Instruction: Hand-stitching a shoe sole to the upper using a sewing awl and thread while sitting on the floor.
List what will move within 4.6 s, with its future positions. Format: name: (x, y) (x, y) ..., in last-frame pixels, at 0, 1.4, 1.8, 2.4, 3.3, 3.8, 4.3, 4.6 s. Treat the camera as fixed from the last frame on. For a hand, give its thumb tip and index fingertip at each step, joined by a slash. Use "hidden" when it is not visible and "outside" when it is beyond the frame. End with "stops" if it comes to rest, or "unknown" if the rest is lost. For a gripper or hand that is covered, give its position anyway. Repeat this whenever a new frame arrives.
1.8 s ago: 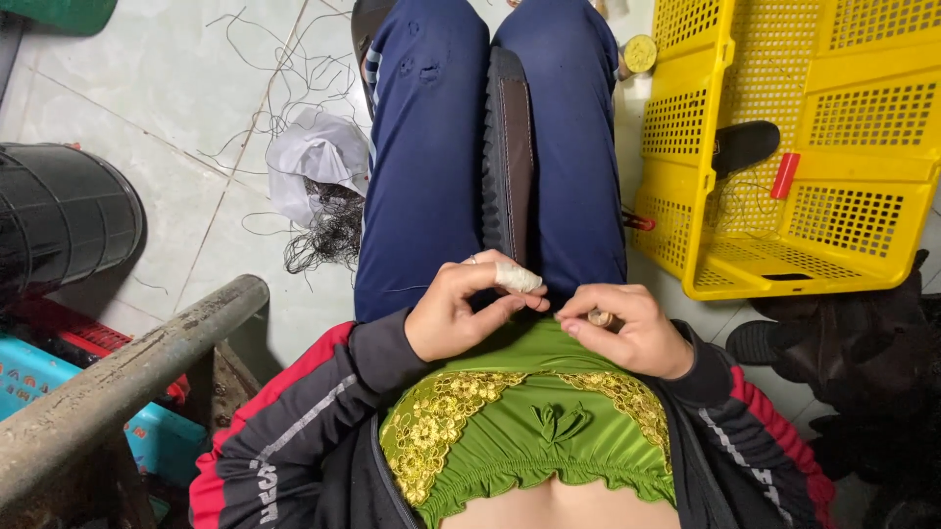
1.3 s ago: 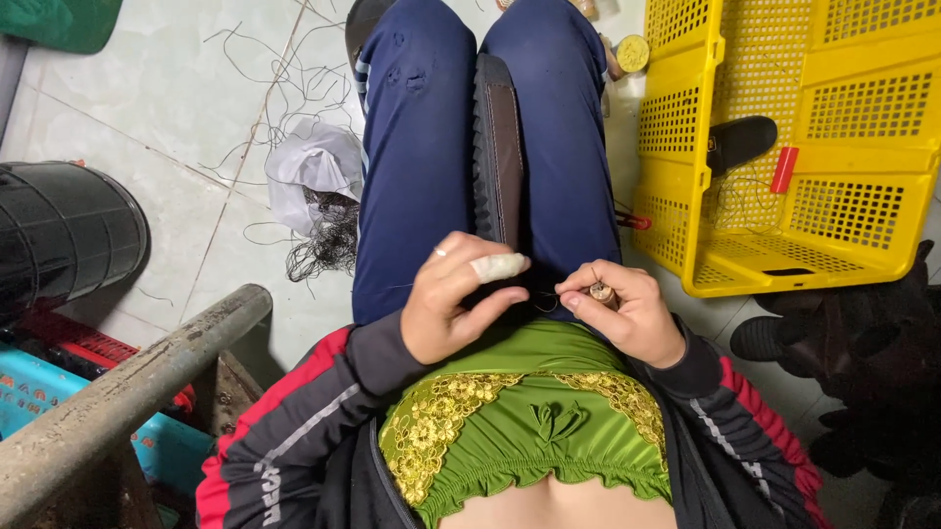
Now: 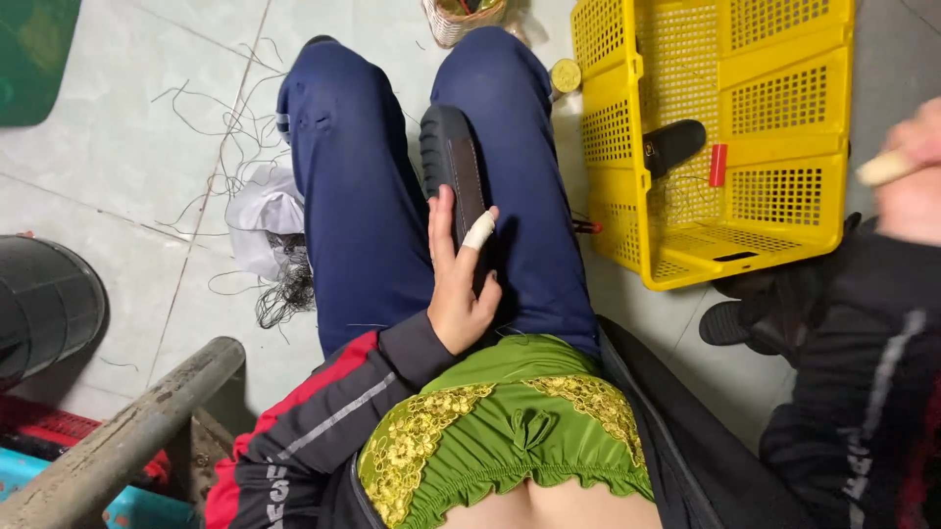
black-soled sandal with brown upper: (456, 184) (464, 195) (469, 203) (464, 217) (449, 208) stops
wooden-handled sewing awl: (887, 168) (689, 405) (759, 341) (870, 241) (577, 346) (561, 326) (546, 308) hidden
length of stitching thread: hidden (554, 336) (505, 318) (567, 313) (497, 335) (474, 315) hidden hidden
left hand: (488, 277)/(496, 211) (492, 275)/(496, 226) (488, 284)/(492, 235) (477, 331)/(456, 284) (436, 278)/(459, 303) (440, 304)/(408, 230) (488, 341)/(445, 247) (501, 340)/(452, 247)
right hand: outside/(931, 108) (634, 402)/(635, 400) (573, 296)/(583, 302) (817, 204)/(817, 194) (542, 339)/(519, 341) (543, 331)/(507, 303) (544, 316)/(493, 303) (522, 325)/(491, 301)

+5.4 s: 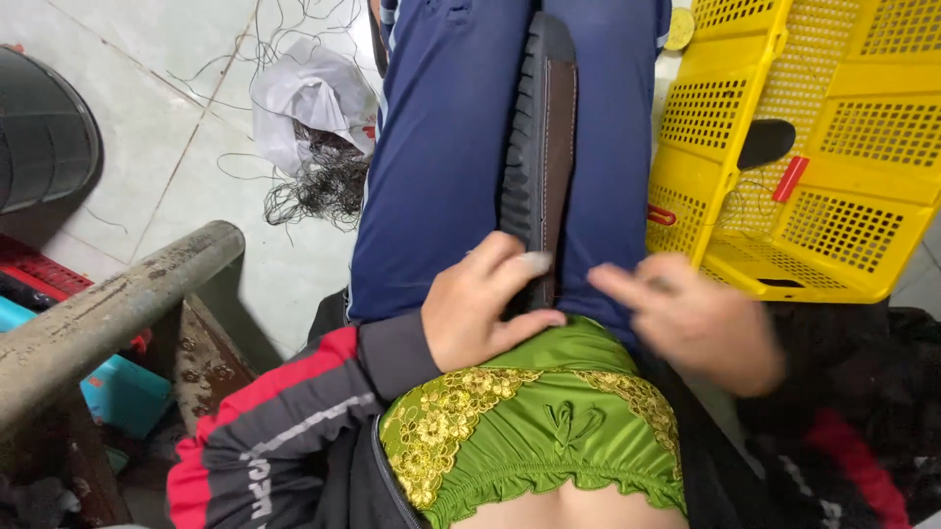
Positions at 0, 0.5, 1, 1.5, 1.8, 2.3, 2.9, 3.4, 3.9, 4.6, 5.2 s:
black-soled sandal with brown upper: (540, 162) (562, 164) (562, 164) (562, 164) (562, 164) (540, 175) (538, 174) (552, 167) (552, 167) (552, 167) (542, 167)
wooden-handled sewing awl: hidden hidden hidden (614, 334) (606, 302) (609, 304) (625, 311) (638, 316) outside hidden hidden
length of stitching thread: hidden (553, 294) (557, 304) (561, 314) (458, 258) (538, 297) (528, 294) (434, 281) (580, 288) (560, 285) (543, 289)
left hand: (552, 301)/(552, 260) (529, 335)/(548, 317) (542, 327)/(539, 282) (524, 204)/(543, 255) (422, 149)/(412, 126) (542, 317)/(525, 238) (519, 296)/(529, 282) (543, 314)/(565, 294) (541, 333)/(535, 289) (523, 151)/(530, 218) (547, 302)/(527, 220)

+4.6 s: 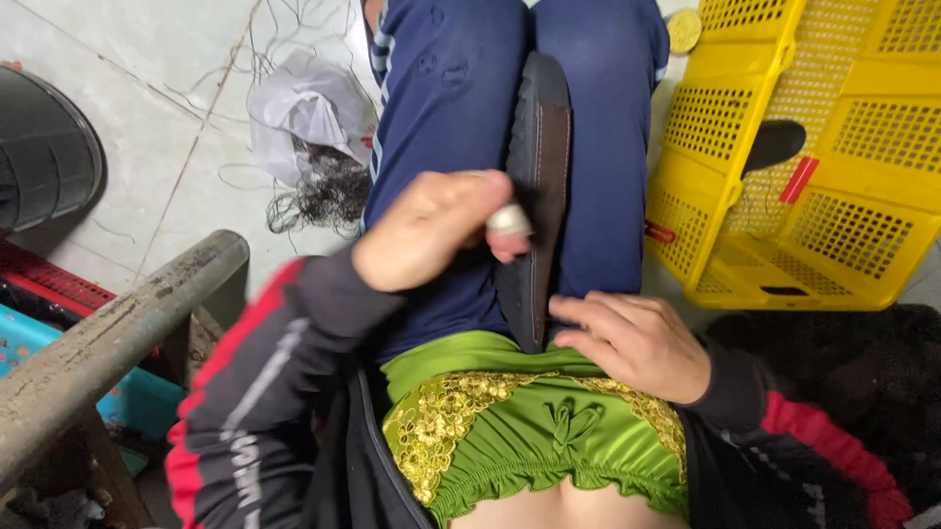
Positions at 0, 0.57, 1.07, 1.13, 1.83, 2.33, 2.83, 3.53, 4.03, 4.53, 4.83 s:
length of stitching thread: (538, 312) (526, 310) (517, 308) (513, 292) (542, 316) (547, 312) (528, 307) (532, 295) hidden hidden hidden
left hand: (498, 179)/(509, 243) (534, 319)/(512, 239) (511, 317)/(517, 303) (515, 299)/(507, 276) (515, 346)/(530, 330) (518, 318)/(488, 315) (491, 143)/(518, 194) (535, 322)/(516, 233) (523, 323)/(493, 287) (545, 341)/(519, 211) (537, 335)/(518, 212)
right hand: (573, 328)/(554, 303) (571, 304)/(538, 283) (555, 316)/(549, 291) (555, 316)/(552, 290) (589, 341)/(574, 319) (587, 329)/(571, 276) (568, 321)/(544, 313) (585, 303)/(544, 276) (560, 321)/(554, 290) (572, 324)/(557, 294) (588, 321)/(547, 295)

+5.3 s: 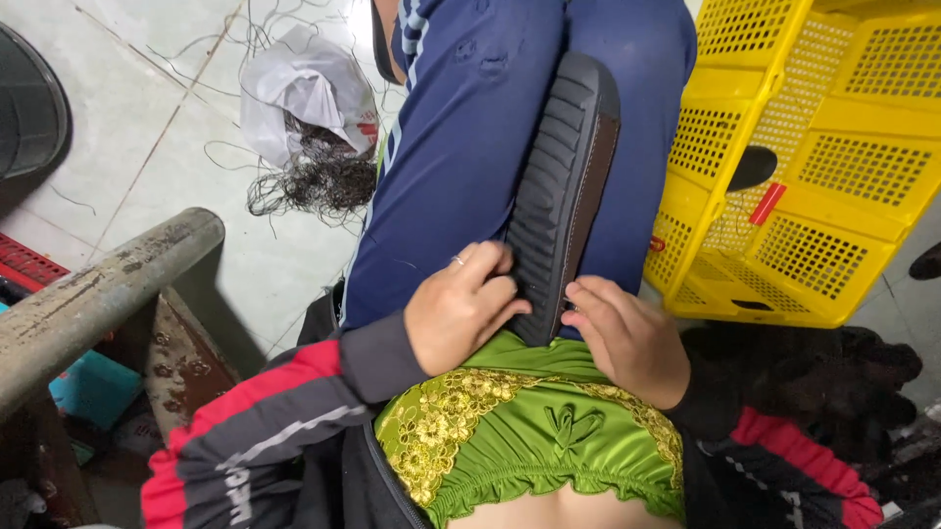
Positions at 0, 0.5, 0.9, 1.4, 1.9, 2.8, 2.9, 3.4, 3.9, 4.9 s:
wooden-handled sewing awl: (613, 310) (621, 307) (623, 306) hidden hidden (618, 305) (616, 306) (618, 307) (621, 308) (594, 300)
length of stitching thread: hidden (536, 295) (552, 305) (567, 316) (571, 309) (578, 293) (574, 292) (554, 291) (538, 289) (567, 307)
left hand: (538, 307)/(510, 296) (526, 298)/(525, 273) (549, 337)/(566, 321) (556, 340)/(549, 332) (549, 328)/(553, 284) (484, 241)/(513, 169) (542, 313)/(546, 214) (542, 322)/(513, 286) (538, 313)/(540, 270) (575, 321)/(555, 328)
right hand: (569, 314)/(564, 282) (602, 307)/(572, 284) (604, 321)/(593, 295) (624, 318)/(612, 296) unknown

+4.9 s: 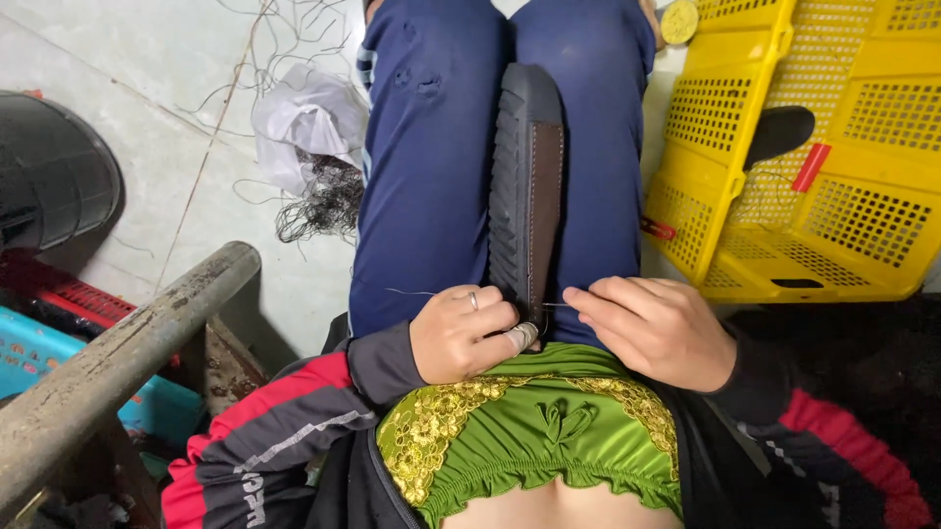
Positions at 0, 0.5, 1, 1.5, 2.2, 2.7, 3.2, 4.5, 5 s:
wooden-handled sewing awl: (570, 304) (593, 325) (615, 345) (591, 300) hidden hidden (613, 329) hidden (560, 318)
length of stitching thread: (538, 314) (555, 310) (544, 322) (525, 294) (519, 305) (515, 311) (410, 294) (542, 316) (534, 315)
left hand: (539, 329)/(525, 337) (524, 328)/(514, 282) (513, 258)/(518, 299) (439, 199)/(456, 158) (522, 332)/(517, 230) (513, 314)/(514, 302) (534, 327)/(545, 310) (534, 333)/(529, 276) (539, 334)/(534, 320)
right hand: (591, 314)/(570, 291) (905, 200)/(875, 197) (589, 350)/(570, 339) (579, 305)/(540, 281) (555, 310)/(531, 292) (555, 315)/(548, 283) (597, 336)/(563, 318) (693, 276)/(695, 251) (584, 325)/(573, 306)

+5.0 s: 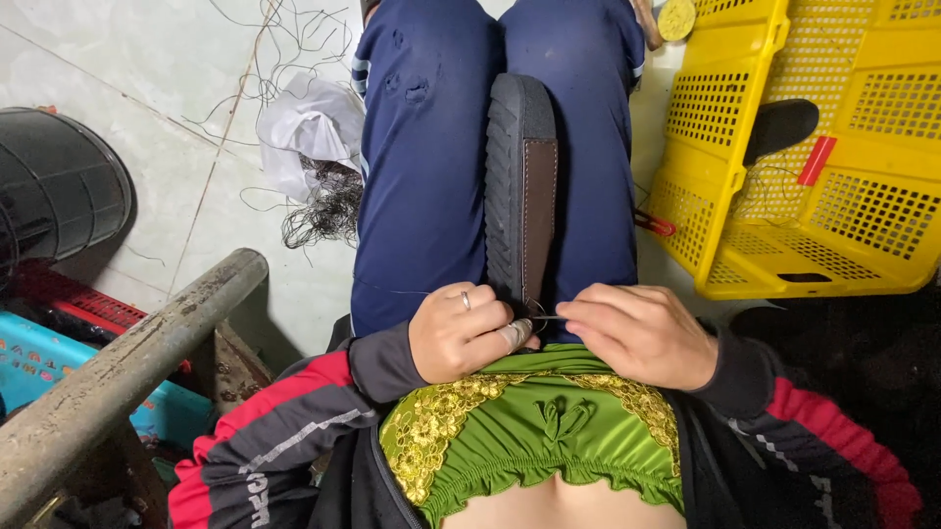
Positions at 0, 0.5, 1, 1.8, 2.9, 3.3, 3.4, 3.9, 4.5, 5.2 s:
wooden-handled sewing awl: (559, 317) (608, 310) (601, 327) hidden hidden (578, 286) (601, 292) (602, 290) (623, 292) (595, 286)
length of stitching thread: (532, 314) (544, 305) (570, 217) hidden hidden (508, 282) (518, 283) (540, 297) (550, 288) (463, 259)
left hand: (537, 335)/(531, 320) (509, 316)/(504, 324) (477, 133)/(523, 175) (528, 324)/(515, 217) (511, 322)/(482, 266) (516, 306)/(510, 279) (520, 301)/(509, 276) (528, 318)/(535, 304) (516, 310)/(493, 294) (426, 203)/(427, 139)
right hand: (583, 323)/(572, 305) (597, 327)/(580, 268) (564, 328)/(550, 295) (565, 301)/(537, 279) (555, 307)/(536, 281) (555, 297)/(537, 276) (579, 292)/(545, 275) (589, 307)/(571, 281) (620, 300)/(605, 247) (587, 291)/(541, 265)

